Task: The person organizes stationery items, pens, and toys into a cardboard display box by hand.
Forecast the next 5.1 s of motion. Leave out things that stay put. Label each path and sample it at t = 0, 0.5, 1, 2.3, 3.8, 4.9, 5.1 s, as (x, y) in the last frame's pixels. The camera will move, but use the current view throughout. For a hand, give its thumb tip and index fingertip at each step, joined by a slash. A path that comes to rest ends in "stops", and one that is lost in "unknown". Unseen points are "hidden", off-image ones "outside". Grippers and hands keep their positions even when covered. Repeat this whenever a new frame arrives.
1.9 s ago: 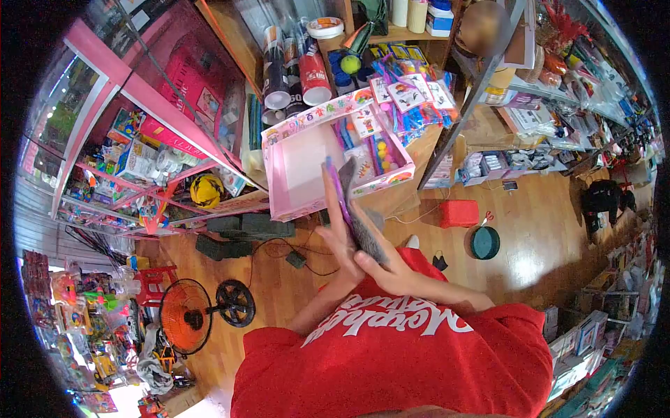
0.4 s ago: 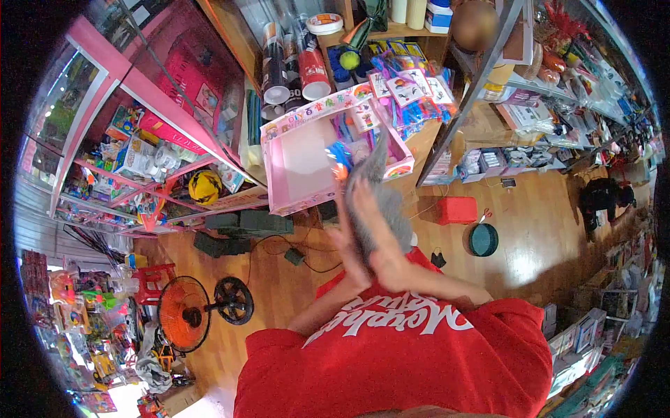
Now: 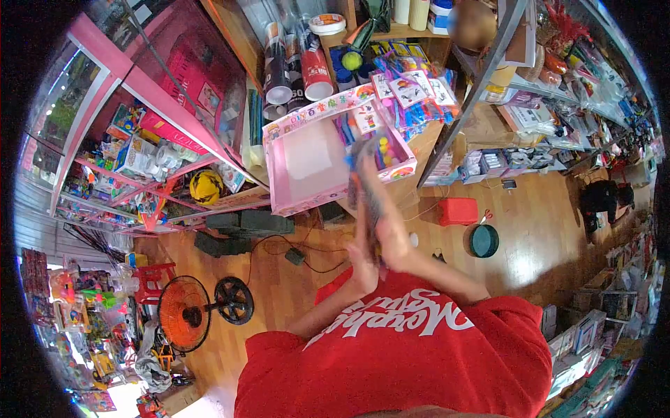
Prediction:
gray cleaning cloth: (366, 193) (379, 184) (421, 225) (471, 144) (483, 160) (369, 227) (341, 196)
pipe cleaner craft packet with white figure card: (361, 204) (369, 201) (390, 173) (452, 85) (451, 91) stops
blue pipe cleaner craft packet with orange pompom: (349, 133) (349, 133) (349, 133) (349, 133) (330, 144) (322, 191) (369, 258)
left hand: (338, 244)/(361, 193) (349, 239)/(361, 185) (356, 194)/(367, 151) (355, 145)/(336, 145) (317, 134)/(323, 140) (321, 232)/(332, 201) (339, 257)/(344, 217)
right hand: (386, 221)/(365, 165) (383, 204)/(371, 158) (414, 212)/(412, 193) (468, 102)/(470, 108) (504, 123)/(495, 133) (357, 293)/(338, 231) (357, 221)/(343, 170)

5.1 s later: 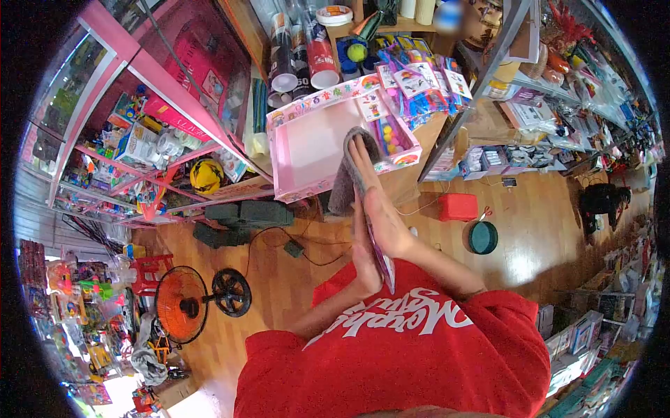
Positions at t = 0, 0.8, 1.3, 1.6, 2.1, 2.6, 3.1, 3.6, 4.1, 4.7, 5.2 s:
gray cleaning cloth: (349, 176) (381, 238) (400, 230) (410, 196) (365, 187) (380, 192) (361, 173) (407, 223) (488, 139) (465, 127) (484, 134)
blue pipe cleaner craft packet with orange pompom: (375, 240) (335, 187) (331, 170) (356, 161) (344, 167) (372, 203) (365, 211) (363, 183) (461, 84) (450, 81) (454, 86)
left hand: (344, 241)/(348, 202) (302, 216)/(294, 163) (328, 179)/(305, 152) (339, 190)/(334, 160) (339, 229)/(345, 185) (356, 230)/(342, 179) (358, 247)/(338, 186) (319, 188)/(322, 144) (360, 145)/(364, 118) (363, 112)/(368, 107) (388, 131)/(366, 124)
right hand: (365, 200)/(351, 151) (366, 236)/(359, 207) (409, 195)/(398, 206) (389, 229)/(373, 185) (367, 233)/(353, 174) (387, 211)/(370, 167) (377, 211)/(361, 160) (401, 211)/(397, 201) (483, 103)/(479, 110) (461, 93)/(471, 95) (479, 98)/(483, 99)

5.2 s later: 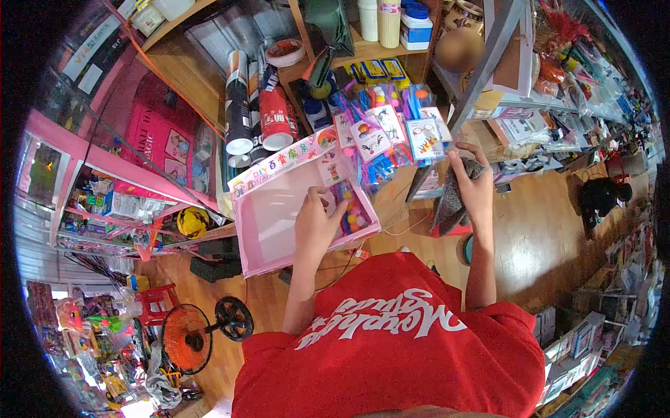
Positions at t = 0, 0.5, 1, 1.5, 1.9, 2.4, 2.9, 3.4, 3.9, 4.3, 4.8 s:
gray cleaning cloth: (455, 199) (460, 198) (468, 222) (416, 269) (331, 323) (307, 341) (322, 365) (320, 338) (331, 322) (361, 308) (325, 311)
purple pipe cleaner craft packet with yellow pompoms: (342, 193) (339, 194) (314, 209) (327, 234) (309, 257) (287, 288) (295, 341) (304, 312) (292, 292) (315, 266) (299, 246)
left hand: (345, 202)/(323, 194) (344, 206)/(318, 190) (303, 211)/(310, 203) (311, 261)/(323, 232) (287, 308)/(314, 273) (269, 345)/(300, 300) (302, 361)/(279, 314) (298, 328)/(285, 277) (274, 302)/(252, 251) (316, 280)/(309, 253) (292, 280)/(297, 254)
right hand: (451, 155)/(457, 151) (466, 157)/(472, 151) (476, 187)/(473, 184) (458, 276)/(438, 247) (322, 371)/(318, 312) (307, 374)/(299, 325) (332, 385)/(310, 328) (327, 376)/(308, 317) (323, 340)/(315, 295) (341, 301)/(343, 296) (311, 352)/(306, 302)

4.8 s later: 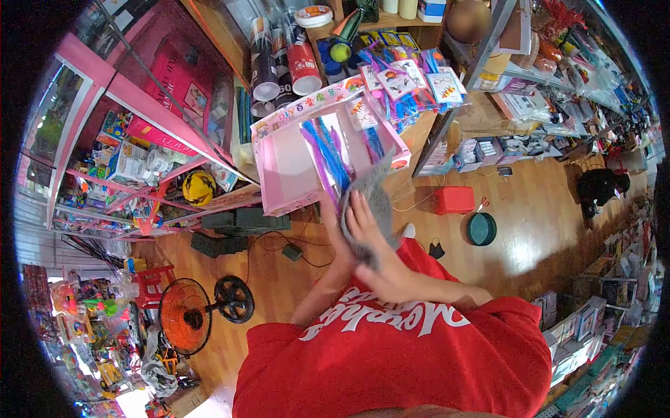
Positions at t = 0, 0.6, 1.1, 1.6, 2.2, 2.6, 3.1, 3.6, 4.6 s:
gray cleaning cloth: (371, 214) (334, 224) (339, 216) (370, 240) (430, 203) (444, 139) (449, 142) (456, 164) (446, 198)
purple pipe cleaner craft packet with yellow pompoms: (333, 167) (321, 173) (332, 164) (330, 185) (409, 130) (436, 74) (429, 77) stops
blue pipe cleaner craft packet with glasses card: (368, 127) (368, 127) (368, 127) (368, 127) (368, 127) (368, 127) (368, 127) (365, 132) (325, 150)
left hand: (326, 200)/(329, 179) (296, 224)/(316, 192) (310, 237)/(344, 204) (287, 215)/(302, 164) (382, 159)/(393, 115) (364, 138)/(383, 108) (364, 133)/(346, 141) (366, 143)/(348, 151) (317, 160)/(319, 168)
right hand: (354, 267)/(348, 208) (341, 274)/(329, 199) (335, 260)/(330, 185) (361, 257)/(358, 201) (441, 195)/(440, 179) (453, 107)/(449, 106) (452, 112)/(452, 123) (458, 136)/(456, 147) (470, 173)/(455, 175)

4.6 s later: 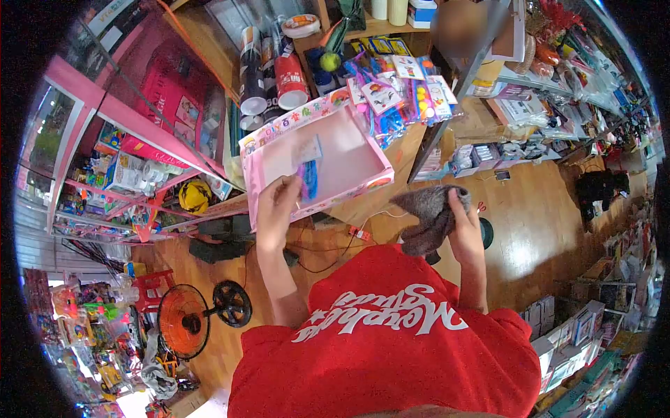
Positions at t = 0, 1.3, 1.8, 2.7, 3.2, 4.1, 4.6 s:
gray cleaning cloth: (429, 217) (317, 236) (336, 218) (394, 218) (346, 261) (419, 226) (463, 207)
blue pipe cleaner craft packet with glasses card: (307, 169) (345, 217) (363, 233) (361, 241) (314, 201) (348, 144) (393, 84)
left hand: (297, 181)/(300, 188) (358, 283)/(351, 251) (352, 285)/(353, 234) (358, 238)/(360, 216) (310, 206)/(305, 183) (352, 155)/(328, 129) (391, 87)/(387, 84)
right hand: (454, 192)/(439, 193) (368, 244)/(353, 193) (359, 223)/(356, 172) (413, 227)/(394, 200) (342, 279)/(337, 238) (402, 220)/(396, 211) (461, 190)/(454, 188)

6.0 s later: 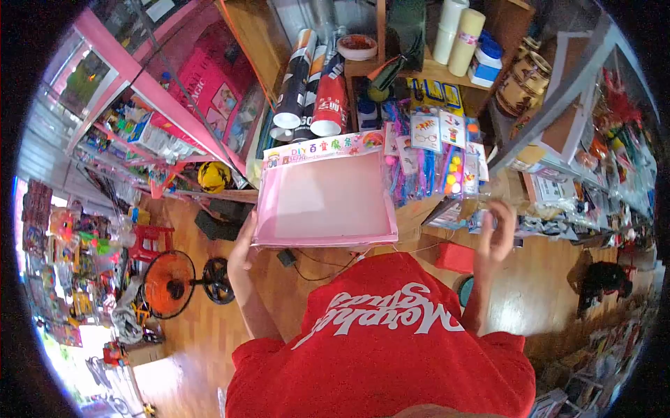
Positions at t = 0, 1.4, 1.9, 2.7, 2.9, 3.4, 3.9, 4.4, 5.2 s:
blue pipe cleaner craft packet with glasses card: (425, 152) (340, 217) (280, 215) (278, 213) (278, 213) (278, 213) hidden hidden hidden
pipe cleaner craft packet with rainbow card: (408, 155) (408, 155) (408, 155) (408, 155) (406, 151) (344, 161) (286, 215) stops
left hand: (252, 213)/(257, 209) (253, 233)/(262, 214) stops
right hand: (485, 214)/(492, 202) (366, 247)/(357, 235) (296, 245)/(289, 236) (322, 189)/(323, 170) (404, 159)/(421, 140) (355, 186)/(357, 172) (291, 224)/(294, 213) (295, 220)/(293, 203) (377, 170)/(395, 161)

